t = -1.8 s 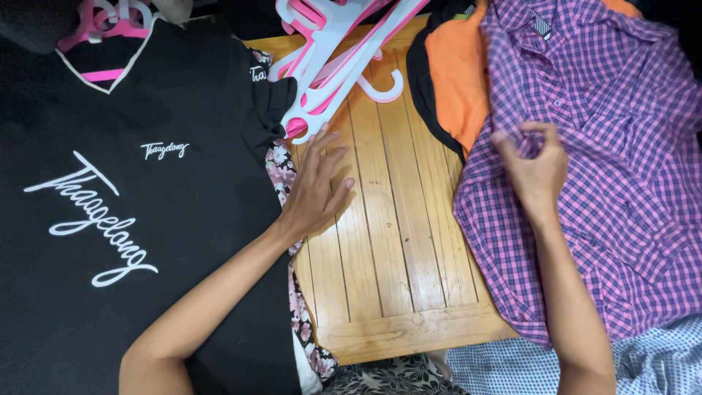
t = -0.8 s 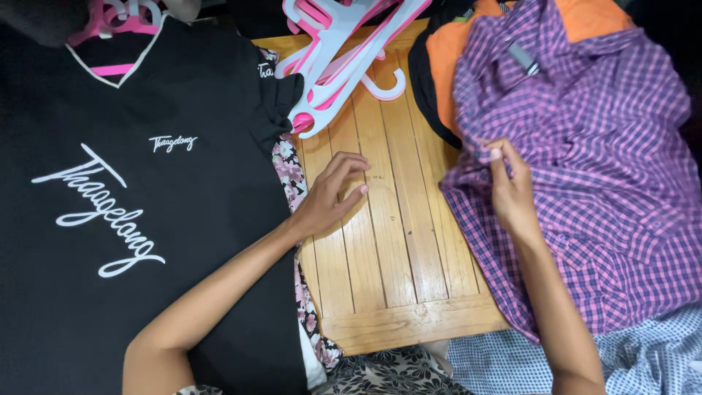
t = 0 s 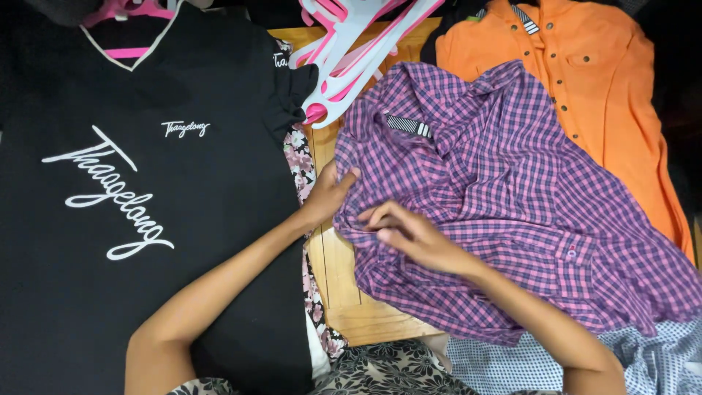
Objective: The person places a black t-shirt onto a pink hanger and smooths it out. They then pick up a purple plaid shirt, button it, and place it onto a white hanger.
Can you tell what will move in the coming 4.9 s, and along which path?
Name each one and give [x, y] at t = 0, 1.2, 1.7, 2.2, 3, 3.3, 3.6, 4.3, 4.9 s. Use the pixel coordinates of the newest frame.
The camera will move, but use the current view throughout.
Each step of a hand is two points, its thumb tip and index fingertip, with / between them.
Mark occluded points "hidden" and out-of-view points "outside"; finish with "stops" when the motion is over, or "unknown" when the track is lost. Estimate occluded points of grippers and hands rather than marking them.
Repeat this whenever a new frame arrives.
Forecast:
purple plaid shirt: [505, 208] [351, 202] [351, 204] [361, 202] stops
left hand: [356, 169]/[367, 161] [205, 149]/[188, 119] [218, 145]/[162, 97] [311, 163]/[317, 157] [309, 166]/[310, 170] [307, 167]/[308, 173] [286, 158]/[283, 161] [300, 158]/[304, 161] [304, 161]/[309, 165]
right hand: [378, 231]/[372, 229] [456, 92]/[465, 79] [385, 115]/[384, 86] [326, 171]/[322, 161] [317, 178]/[318, 170] [315, 180]/[316, 174] [318, 180]/[319, 174] [322, 174]/[321, 168] [326, 174]/[327, 171]

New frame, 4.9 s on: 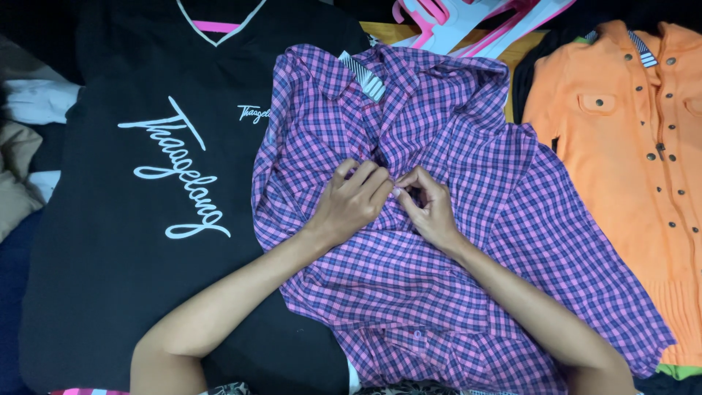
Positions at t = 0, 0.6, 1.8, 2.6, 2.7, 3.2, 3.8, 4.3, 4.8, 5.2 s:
left hand: [387, 177]/[386, 180] [389, 181]/[385, 188] [380, 178]/[384, 186] [375, 171]/[377, 174] [373, 171]/[378, 174] [369, 164]/[379, 176] [403, 257]/[410, 241] [329, 158]/[338, 177] [326, 159]/[288, 122] [282, 166]/[304, 142]
right hand: [395, 189]/[398, 187] [394, 191]/[396, 190] [394, 190]/[395, 185] [407, 193]/[405, 189] [416, 212]/[420, 205] [621, 136]/[616, 137] [493, 213]/[533, 171] [526, 214]/[539, 185] [552, 217]/[541, 183] [553, 206]/[547, 172]

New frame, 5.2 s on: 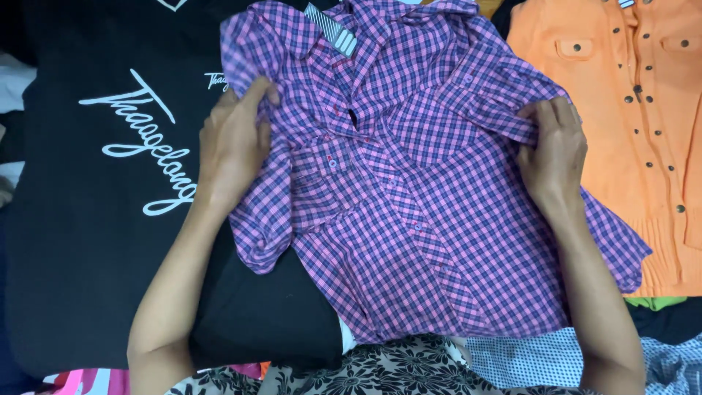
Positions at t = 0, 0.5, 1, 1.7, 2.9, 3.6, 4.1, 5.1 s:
purple plaid shirt: [414, 170] [402, 162] stops
left hand: [254, 127]/[275, 100] [217, 60]/[228, 46] [369, 137]/[371, 112] [368, 163]/[364, 152] [372, 156]/[374, 148] [370, 159]/[376, 152] [372, 161]/[375, 152] [395, 193]/[391, 191]
right hand: [532, 151]/[524, 116] [518, 108]/[508, 87] [450, 132]/[438, 117] [382, 148]/[383, 144] [387, 147]/[391, 141] [383, 149]/[388, 143] [384, 146]/[381, 142] [408, 191]/[409, 187]

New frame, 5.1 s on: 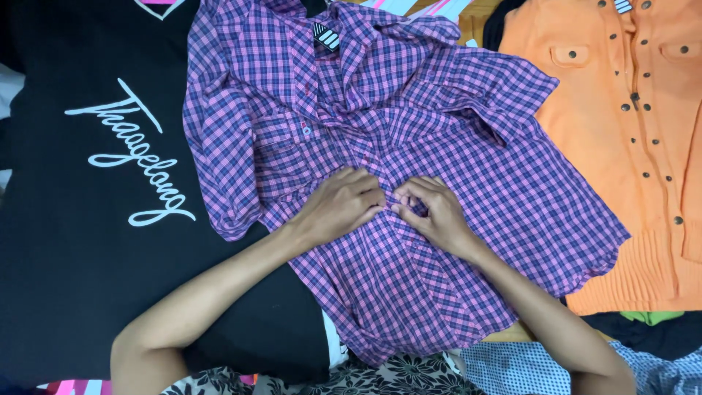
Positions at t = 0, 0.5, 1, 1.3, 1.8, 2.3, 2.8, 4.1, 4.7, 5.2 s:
purple plaid shirt: [386, 172] [386, 172] [387, 172] [387, 172] [387, 172] [389, 172] [383, 157] [382, 166] stops
left hand: [381, 208]/[377, 206] [385, 210]/[386, 202] [390, 204]/[382, 205] [393, 199]/[384, 204] [395, 201]/[384, 203] [382, 200]/[381, 190] [356, 161]/[359, 161] [401, 219]/[408, 213] [400, 226]/[399, 216] [407, 224]/[392, 223]
right hand: [394, 206]/[395, 202] [400, 205]/[402, 202] [398, 209]/[397, 203] [398, 209]/[397, 204] [396, 209]/[395, 204] [398, 207]/[393, 205] [392, 149]/[388, 150] [416, 230]/[420, 223] [407, 221]/[406, 220] [410, 223]/[410, 222]

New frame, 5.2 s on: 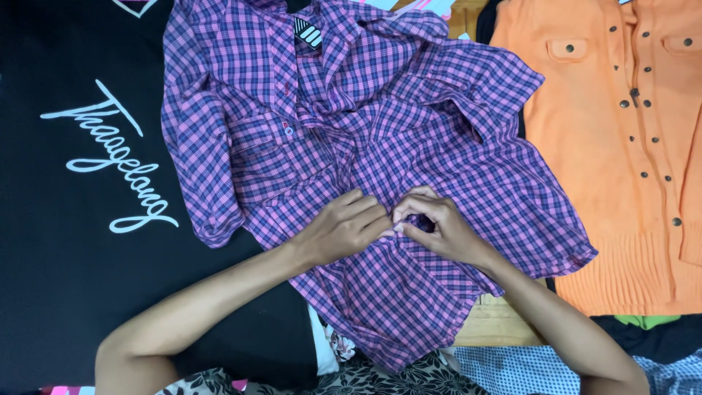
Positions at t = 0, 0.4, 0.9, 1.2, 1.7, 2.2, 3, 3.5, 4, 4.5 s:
purple plaid shirt: [367, 167] [367, 167] [367, 162] [366, 161] [368, 161] [369, 160] [391, 186] [380, 189] [370, 198] [370, 196]
left hand: [394, 226]/[380, 225] [393, 221]/[378, 221] [362, 215]/[372, 209] [360, 204]/[367, 202] [379, 292]/[392, 237] [373, 243]/[386, 246] [329, 292]/[316, 306] [364, 249]/[362, 254] [352, 188]/[361, 154] [326, 180]/[334, 161]
right hand: [398, 224]/[398, 223] [397, 226]/[397, 223] [393, 231]/[398, 220] [406, 211]/[409, 212] [559, 134]/[545, 144] [482, 148]/[495, 129] [694, 125]/[677, 123] [527, 173]/[536, 172] [485, 146]/[504, 109] [499, 153]/[506, 136]

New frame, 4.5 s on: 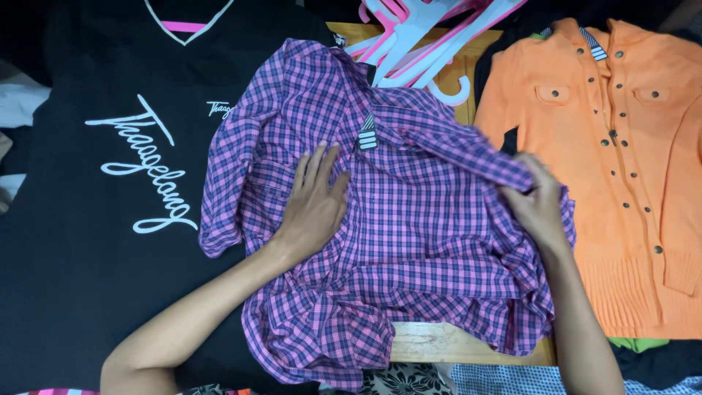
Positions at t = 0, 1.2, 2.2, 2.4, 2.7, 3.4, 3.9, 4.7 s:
purple plaid shirt: [378, 214] [382, 217] [381, 218] [381, 219] [377, 229] stops
white plastic hanger: [431, 26] [431, 26] [431, 26] [431, 26] [431, 26] [431, 26] [431, 26] [410, 26]
left hand: [340, 196]/[347, 180] [340, 196]/[346, 156] [331, 185]/[338, 176] [312, 159]/[314, 168] [239, 128]/[251, 144] [328, 161]/[304, 128] [321, 183]/[325, 158] [327, 181]/[333, 166]
right hand: [496, 182]/[503, 167] [517, 159]/[531, 134] [504, 174]/[510, 145] [504, 174]/[508, 146] [526, 169]/[523, 133] [506, 168]/[513, 142] [516, 175]/[523, 131] [436, 75]/[430, 61]

